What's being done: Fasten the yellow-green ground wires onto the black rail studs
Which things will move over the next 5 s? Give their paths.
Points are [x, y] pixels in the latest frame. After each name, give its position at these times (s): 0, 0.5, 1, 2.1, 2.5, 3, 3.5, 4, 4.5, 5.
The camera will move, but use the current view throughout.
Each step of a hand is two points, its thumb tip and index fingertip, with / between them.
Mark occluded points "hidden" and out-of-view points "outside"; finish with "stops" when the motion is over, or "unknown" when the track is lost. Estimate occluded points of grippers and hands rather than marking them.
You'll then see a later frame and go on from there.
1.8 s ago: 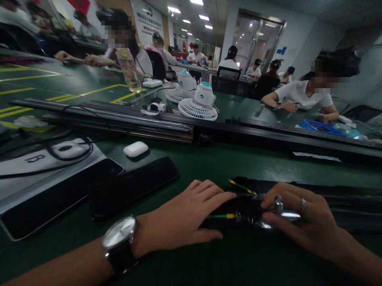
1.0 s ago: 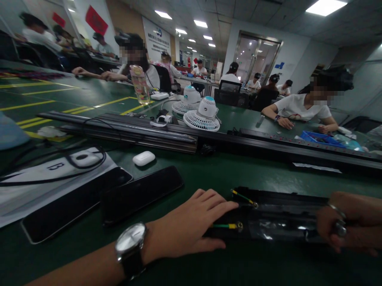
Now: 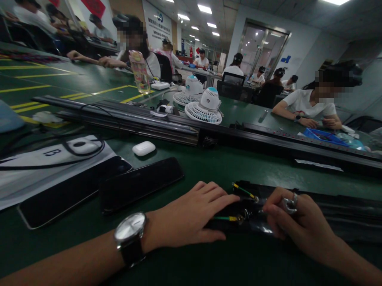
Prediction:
small silver wrench: [267, 211] [266, 209] [267, 210] [263, 206] [264, 207] [263, 206] [262, 203] [259, 201] [263, 207] [263, 204]
right hand: [265, 210]/[269, 220] [264, 204]/[268, 217] [262, 207]/[267, 219] [269, 202]/[256, 199] [270, 204]/[259, 201] [269, 200]/[258, 203] [268, 199]/[251, 182] [267, 197]/[252, 178] [270, 199]/[262, 203] [266, 203]/[259, 193]

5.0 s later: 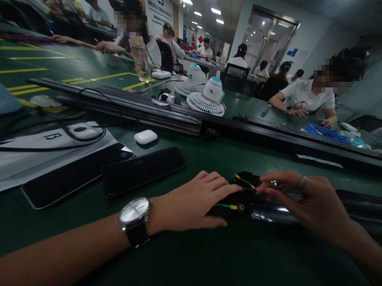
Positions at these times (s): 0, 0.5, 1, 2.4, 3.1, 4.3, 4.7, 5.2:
right hand: [267, 192]/[260, 182] [262, 200]/[257, 202] [262, 194]/[261, 197] [262, 195]/[253, 196] [259, 197]/[248, 198] [261, 195]/[258, 198] [265, 203]/[260, 201] [262, 207]/[263, 210]

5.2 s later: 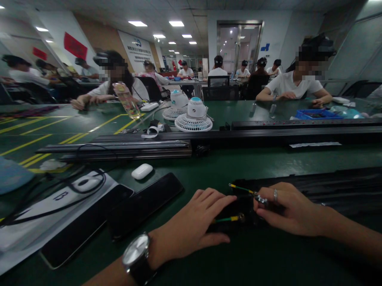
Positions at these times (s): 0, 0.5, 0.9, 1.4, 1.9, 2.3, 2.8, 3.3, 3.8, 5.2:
small silver wrench: [260, 204] [268, 201] [265, 196] [264, 208] [263, 214] [263, 211] [264, 209] [264, 212] [272, 210] [265, 214]
right hand: [259, 214]/[261, 216] [257, 207]/[261, 209] [254, 201]/[260, 201] [252, 220]/[260, 213] [250, 231]/[258, 222] [253, 219]/[257, 218] [251, 218]/[259, 215] [252, 223]/[258, 217] [262, 219]/[267, 215] [254, 223]/[253, 219]

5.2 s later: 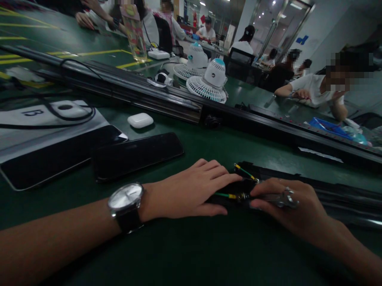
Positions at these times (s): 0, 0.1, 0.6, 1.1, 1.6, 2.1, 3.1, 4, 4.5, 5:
small silver wrench: [270, 199] [277, 205] [275, 195] [277, 203] [276, 195] [275, 198] [278, 201] [274, 200] [285, 200] [279, 196]
right hand: [255, 204]/[254, 200] [258, 207]/[255, 205] [259, 201]/[258, 198] [259, 209]/[253, 207] [260, 200]/[259, 198] [258, 200]/[259, 197] [262, 206]/[261, 202] [259, 202]/[258, 198] [268, 205]/[262, 201] [260, 200]/[260, 195]

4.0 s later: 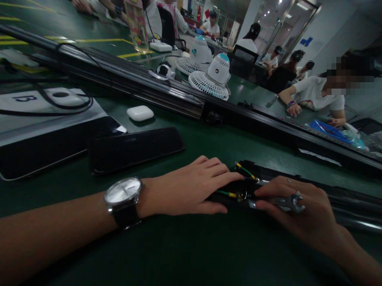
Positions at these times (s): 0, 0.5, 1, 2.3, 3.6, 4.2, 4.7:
small silver wrench: [275, 200] [287, 201] [280, 196] [281, 194] [277, 198] [309, 162] [262, 168]
right hand: [260, 202]/[258, 198] [269, 205]/[263, 201] [261, 200]/[261, 195] [262, 200]/[264, 194] [260, 206]/[262, 196] [298, 161]/[285, 172] [267, 170]/[262, 179]

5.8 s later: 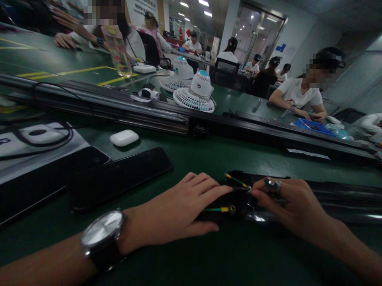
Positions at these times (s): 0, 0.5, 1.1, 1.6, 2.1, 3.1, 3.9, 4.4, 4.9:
small silver wrench: [263, 191] [268, 197] [263, 204] [261, 204] [272, 210] [267, 209] [265, 210] [271, 208] [266, 208]
right hand: [254, 193]/[253, 200] [251, 207]/[250, 211] [244, 211]/[242, 209] [244, 210]/[241, 209] [255, 219]/[249, 216] [249, 212]/[245, 213] [248, 215]/[242, 213] [252, 216]/[248, 216] [246, 213]/[244, 213]

